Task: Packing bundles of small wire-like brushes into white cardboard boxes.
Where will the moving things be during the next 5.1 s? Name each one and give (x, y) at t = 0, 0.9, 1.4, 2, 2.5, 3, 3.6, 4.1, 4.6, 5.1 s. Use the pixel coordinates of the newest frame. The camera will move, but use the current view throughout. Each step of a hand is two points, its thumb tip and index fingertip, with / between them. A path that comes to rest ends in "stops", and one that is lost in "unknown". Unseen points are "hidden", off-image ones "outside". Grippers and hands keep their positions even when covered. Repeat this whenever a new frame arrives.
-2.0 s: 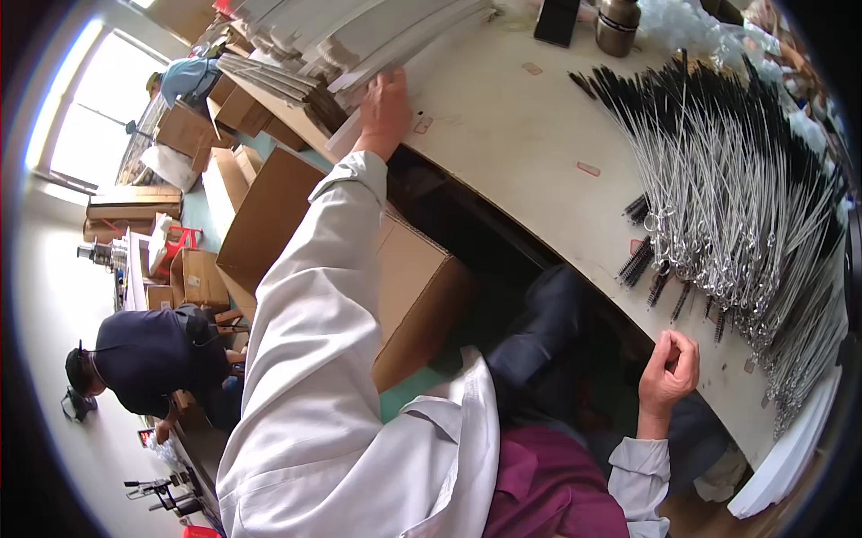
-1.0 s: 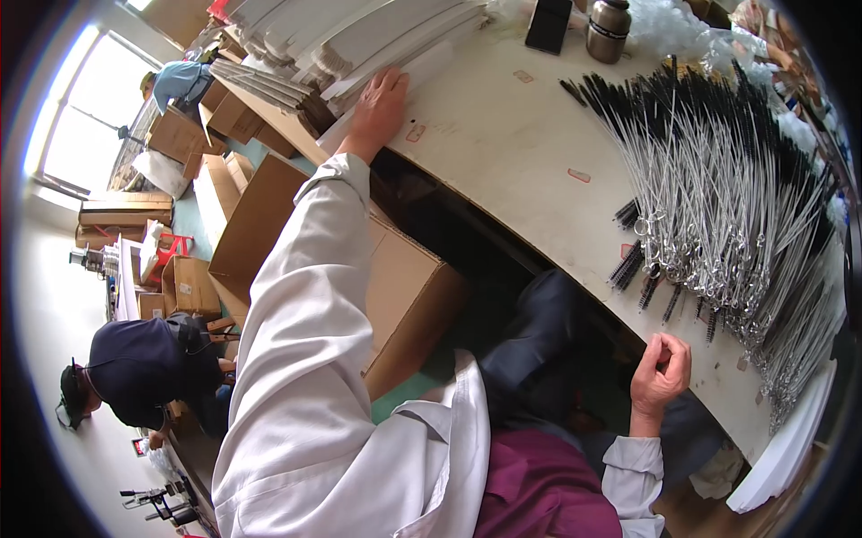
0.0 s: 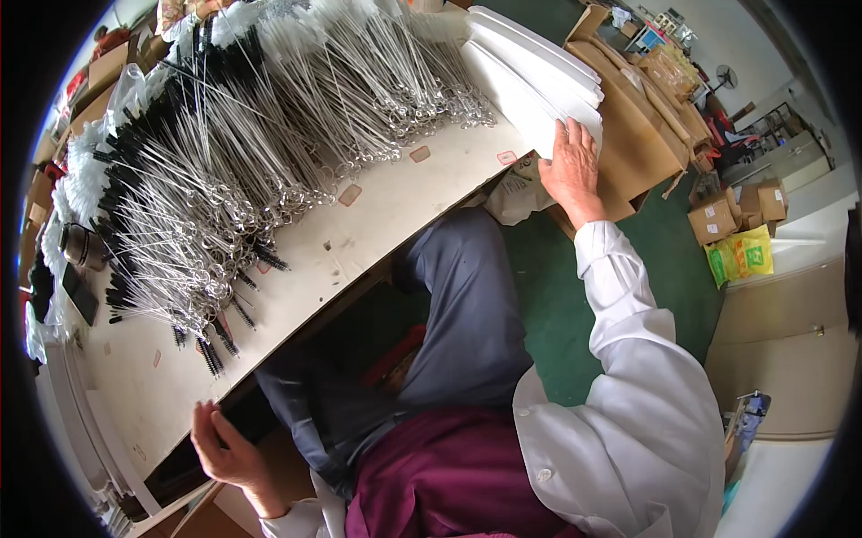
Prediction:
long white cardboard box: (519, 87) (532, 98) (302, 323) (290, 369) (289, 373) (285, 381) (288, 383) (291, 376) (289, 355) (281, 335)
left hand: (209, 415)/(195, 402) (282, 385)/(270, 367) (372, 357)/(349, 295) (333, 349)/(305, 301) (324, 356)/(298, 313) (323, 361)/(300, 318) (331, 366)/(304, 326) (335, 356)/(308, 315) (320, 362)/(288, 317) (312, 349)/(277, 303)
right hand: (544, 154)/(561, 120) (568, 145)/(588, 115) (421, 301)/(385, 259) (375, 312)/(342, 274) (360, 326)/(353, 289) (352, 318)/(355, 316) (350, 302)/(363, 316) (365, 332)/(326, 286) (360, 323)/(324, 289) (343, 308)/(309, 275)

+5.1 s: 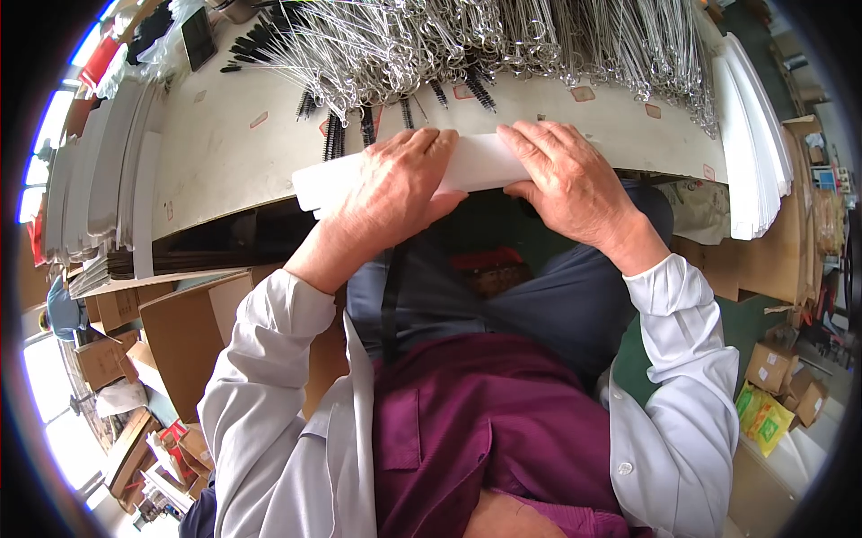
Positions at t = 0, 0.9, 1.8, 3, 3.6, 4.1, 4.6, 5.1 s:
long white cardboard box: (434, 167) (456, 161) (479, 159) (521, 150) (482, 216) (468, 219) (468, 249) (476, 258)
left hand: (454, 200)/(452, 136) (471, 181)/(459, 130) (439, 193)/(440, 139) (430, 182)/(448, 135) (419, 262)/(417, 207) (462, 257)/(446, 207) (474, 277)/(464, 219) (477, 278)/(477, 235)
right hand: (515, 184)/(509, 132) (514, 180)/(507, 126) (570, 171)/(583, 114) (548, 179)/(568, 118) (567, 195)/(559, 168) (511, 235)/(526, 197) (482, 258)/(480, 259) (487, 262)/(489, 239)

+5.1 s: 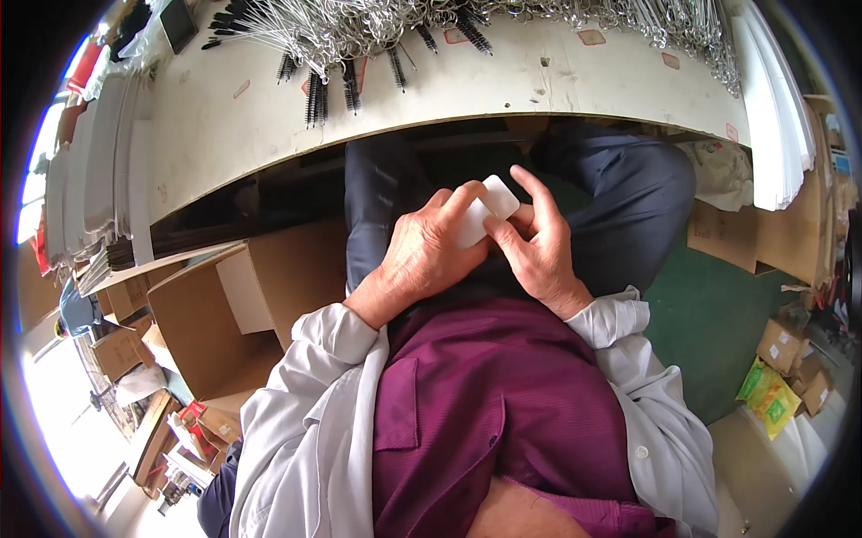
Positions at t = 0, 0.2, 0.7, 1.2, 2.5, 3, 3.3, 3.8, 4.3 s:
long white cardboard box: (478, 215) (472, 223) (465, 227) (469, 229) (455, 222) (451, 212) (387, 244) (232, 196) (220, 137)
left hand: (481, 236)/(479, 191) (483, 240)/(478, 199) (478, 234)/(460, 194) (480, 243)/(463, 204) (472, 237)/(451, 197) (470, 227)/(446, 186) (428, 254)/(402, 207) (265, 150)/(234, 158) (307, 41)/(276, 54)
right hand: (490, 219)/(492, 194) (483, 221)/(486, 200) (475, 210)/(477, 207) (485, 205)/(486, 216) (467, 236)/(464, 198) (467, 217)/(464, 187) (479, 195)/(474, 169) (487, 182)/(484, 172) (490, 172)/(489, 161)

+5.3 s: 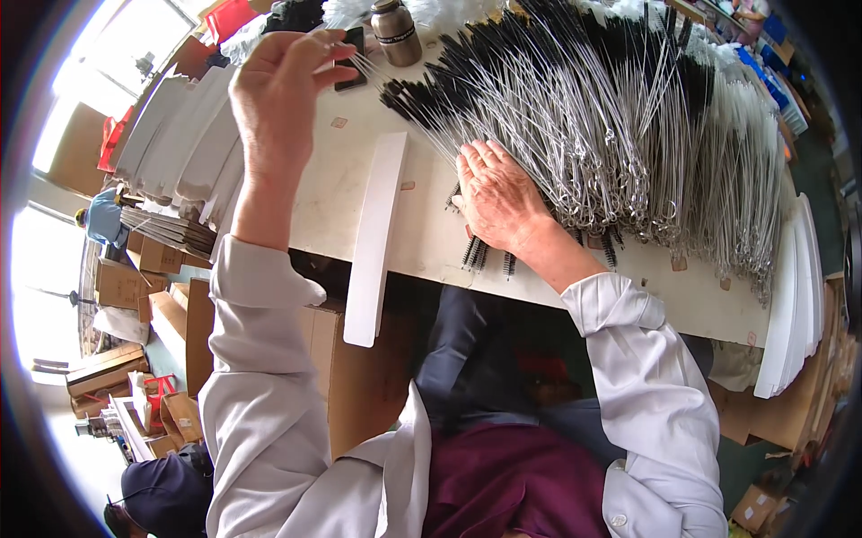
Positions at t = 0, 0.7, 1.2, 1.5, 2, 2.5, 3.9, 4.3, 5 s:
bundle of black-bristled wire brushes: (397, 97) (545, 153) (711, 251) (731, 295) (720, 272) (717, 270) (717, 235) (706, 229) (700, 226)
single black-bristled wire brush: hidden hidden hidden hidden (665, 90) (639, 76) (642, 168) (667, 221) (758, 330)
left hand: (315, 35)/(329, 36) (491, 289)/(482, 291) (596, 382)/(598, 387) (629, 374)/(639, 371) (681, 211)/(676, 201) (663, 201)/(663, 184) (678, 235)/(681, 232) (668, 318)/(681, 318) (731, 397)/(732, 402)
right hand: (457, 195)/(465, 152) (594, 82)/(434, 121) (729, 223)/(683, 198) (746, 280)/(721, 258) (711, 273)/(694, 265) (705, 273)/(689, 266) (716, 227)/(691, 221) (706, 223)/(684, 217) (701, 217)/(681, 212)

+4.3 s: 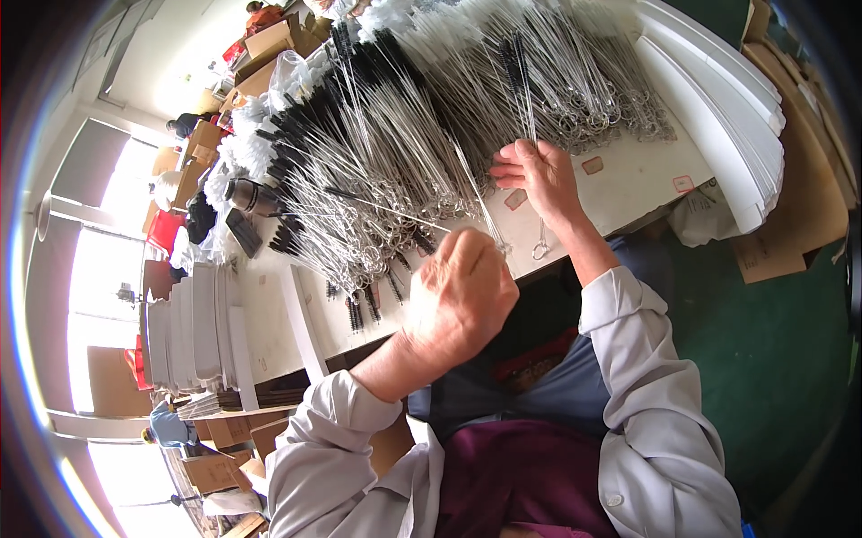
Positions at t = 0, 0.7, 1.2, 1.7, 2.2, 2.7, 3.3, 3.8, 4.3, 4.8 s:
bundle of black-bristled wire brushes: (529, 141) (526, 144) (531, 146) (537, 148) (577, 154) (582, 154) (536, 130) (557, 118) (465, 263) (463, 292)
white-bristled wire brush: hidden hidden hidden hidden hidden hidden (439, 59) (323, 127) (441, 299) (444, 296)
single black-bristled wire brush: (397, 213) (418, 261) (131, 108) (349, 156) hidden hidden hidden hidden hidden hidden
left hand: (495, 269)/(496, 263) (461, 341)/(456, 349) (108, 118)/(127, 102) (374, 210)/(370, 209) (494, 184)/(484, 178) (510, 186)/(499, 184) (391, 60)/(409, 67) (135, 140)/(170, 118) (354, 210)/(365, 225) (361, 247)/(363, 254)

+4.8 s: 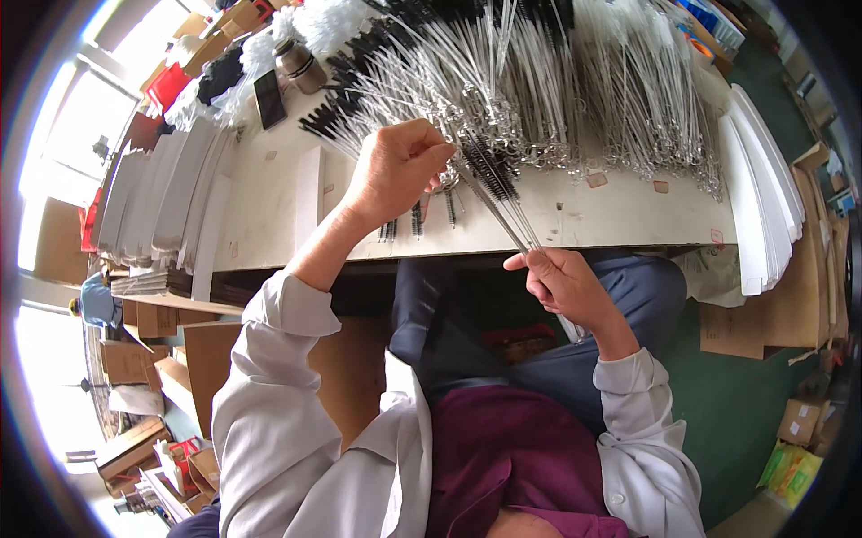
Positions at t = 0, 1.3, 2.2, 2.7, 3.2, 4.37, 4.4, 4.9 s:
long white cardboard box: (308, 208) (292, 241) (312, 227) (312, 235) (323, 237) (320, 256) (314, 256) (367, 242)
bundle of black-bristled wire brushes: (525, 239) (482, 269) (466, 307) (474, 299) (472, 301) (452, 306) (457, 306) hidden
white-bristled wire brush: (512, 235) (477, 270) (462, 310) (469, 300) (470, 304) (450, 309) (455, 309) hidden
left hand: (449, 150)/(444, 159) (281, 209)/(308, 215) (307, 205)/(315, 188) (307, 210)/(328, 198) (319, 214)/(341, 205) (333, 243)/(354, 236) (327, 245)/(347, 238) (394, 240)/(419, 237)
right hand: (530, 251)/(510, 272) (497, 283)/(490, 264) (488, 317)/(491, 313) (490, 308)/(494, 302) (493, 305)/(497, 300) (446, 319)/(455, 309) (456, 324)/(463, 309) (457, 267)/(465, 256)

